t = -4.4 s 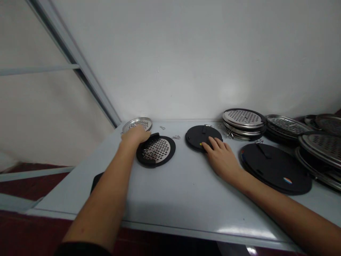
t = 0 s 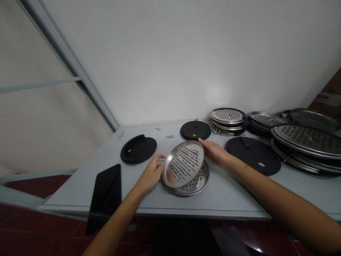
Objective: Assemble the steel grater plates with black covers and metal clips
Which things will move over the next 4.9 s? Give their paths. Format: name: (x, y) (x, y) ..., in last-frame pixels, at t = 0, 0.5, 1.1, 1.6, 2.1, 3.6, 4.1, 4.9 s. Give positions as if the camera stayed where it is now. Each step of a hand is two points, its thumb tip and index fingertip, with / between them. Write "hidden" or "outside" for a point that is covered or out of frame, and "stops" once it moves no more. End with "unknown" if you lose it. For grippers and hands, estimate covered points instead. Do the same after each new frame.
flat perforated steel disc: (192, 181) (186, 176) (186, 168) (187, 168) (188, 172) hidden hidden hidden
rimmed steel grater lid: (184, 164) (195, 151) (203, 134) (199, 139) (186, 152) (197, 156) (197, 157) (199, 162)
round steel tray: (191, 186) (186, 181) (186, 171) (187, 171) (188, 176) (197, 178) (197, 181) (199, 187)
left hand: (166, 164)/(166, 159) (168, 162)/(166, 160) (173, 164)/(170, 164) (179, 162)/(172, 163) (177, 170)/(174, 162) (183, 150)/(183, 146) (183, 146)/(185, 148) (137, 137)/(136, 134)
right hand: (196, 141)/(196, 152) (205, 136)/(205, 139) (222, 131)/(220, 129) (213, 141)/(206, 138) (201, 156)/(191, 155) (206, 143)/(205, 139) (206, 146)/(203, 143) (204, 147)/(204, 148)

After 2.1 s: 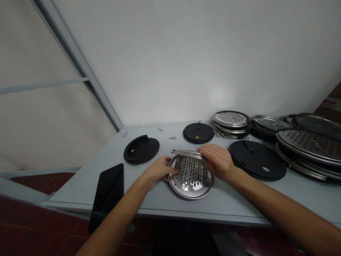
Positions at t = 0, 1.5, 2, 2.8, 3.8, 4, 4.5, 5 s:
rimmed steel grater lid: (189, 154) (200, 158) (200, 159) (201, 164) (200, 173) (192, 177) (160, 174) (159, 168)
round steel tray: (191, 178) (200, 180) (200, 183) (201, 189) hidden hidden hidden hidden
black cover with blue sticker: (142, 150) (142, 150) (142, 150) (142, 150) (185, 182) (178, 189) (147, 190) (145, 183)
left hand: (180, 171)/(176, 163) (186, 151)/(186, 148) (187, 148)/(188, 150) (140, 137)/(139, 134) (188, 158)/(182, 154) (177, 164)/(172, 158) (143, 176)/(144, 170) (142, 170)/(140, 166)
right hand: (204, 158)/(194, 157) (210, 146)/(208, 141) (210, 148)/(206, 145) (207, 149)/(207, 151) (204, 153)/(203, 152) (207, 150)/(203, 150) (171, 141)/(169, 138) (183, 156)/(185, 156)

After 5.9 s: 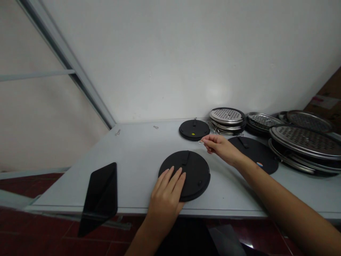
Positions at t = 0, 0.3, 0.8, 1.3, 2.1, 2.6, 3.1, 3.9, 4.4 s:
metal wire clip: (201, 142) (194, 153) (191, 162) (190, 153) (198, 148) (195, 149) (191, 145) (190, 138) (189, 146)
left hand: (179, 190)/(186, 175) (192, 200)/(187, 172) (191, 164)/(191, 169) (196, 159)/(197, 165) (204, 157)/(203, 155) (194, 151)/(194, 152) (196, 147)/(194, 149) (185, 138)/(185, 144) (187, 145)/(188, 151)
right hand: (202, 141)/(202, 144) (196, 154)/(195, 156) (190, 159)/(192, 162) (191, 155)/(188, 160) (199, 147)/(195, 150) (196, 148)/(196, 150) (194, 152)/(191, 149) (196, 142)/(194, 141) (192, 148)/(192, 150)

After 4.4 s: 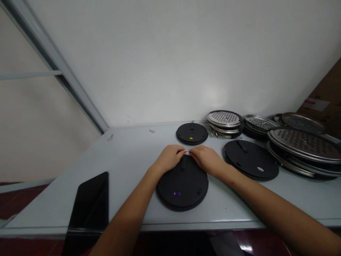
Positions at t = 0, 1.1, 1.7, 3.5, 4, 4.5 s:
black cover with blue sticker: (182, 182) (183, 183) (182, 183) (145, 154) (133, 140) (133, 140)
metal wire clip: (187, 152) (185, 153) (185, 154) hidden (113, 142) (113, 142)
left hand: (186, 151)/(186, 157) (186, 166)/(184, 153) (185, 166)/(185, 155) (145, 140)/(136, 143) (115, 137)/(113, 135) unknown
right hand: (190, 154)/(190, 156) (190, 159)/(190, 159) (190, 160)/(190, 160) (186, 171)/(185, 170) (185, 172)/(185, 174) (185, 173)/(181, 166)

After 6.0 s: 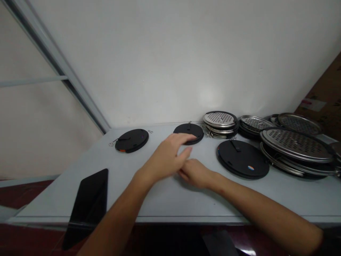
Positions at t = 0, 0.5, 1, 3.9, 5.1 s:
black cover with yellow sticker: (189, 132) (185, 132) (177, 133) (155, 130) (155, 130)
black cover with raised rim: (251, 132) (251, 132) (251, 132) hidden (178, 155)
left hand: (188, 154)/(196, 142) (189, 144)/(184, 136) (177, 145)/(174, 138) (174, 149)/(177, 144) (171, 138)/(171, 135)
right hand: (175, 172)/(173, 169) (175, 171)/(177, 173) (179, 167)/(180, 168) unknown

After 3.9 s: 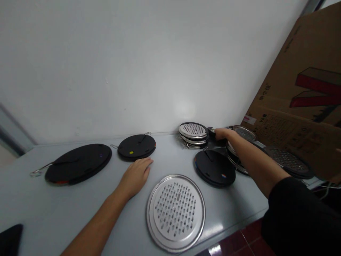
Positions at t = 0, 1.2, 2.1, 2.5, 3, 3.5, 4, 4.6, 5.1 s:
flat perforated steel disc: hidden (158, 158) (166, 153) (189, 185) (189, 145) (162, 175) (157, 174) (158, 175) (176, 159)
pale gold metal tray: hidden (158, 153) (156, 166) (147, 156) (156, 166) (164, 164) (167, 158) (165, 162) (175, 158)
black cover with raised rim: hidden (157, 175) (158, 180) (147, 175) (156, 189) (164, 188) (157, 192) (157, 195) (138, 179)
left hand: (149, 168)/(152, 161) (147, 157)/(147, 153) (143, 153)/(142, 147) (129, 152)/(129, 144) (141, 156)/(141, 149) (151, 156)/(148, 151) (141, 149)/(141, 154) (137, 148)/(138, 162) (129, 153)/(129, 165)

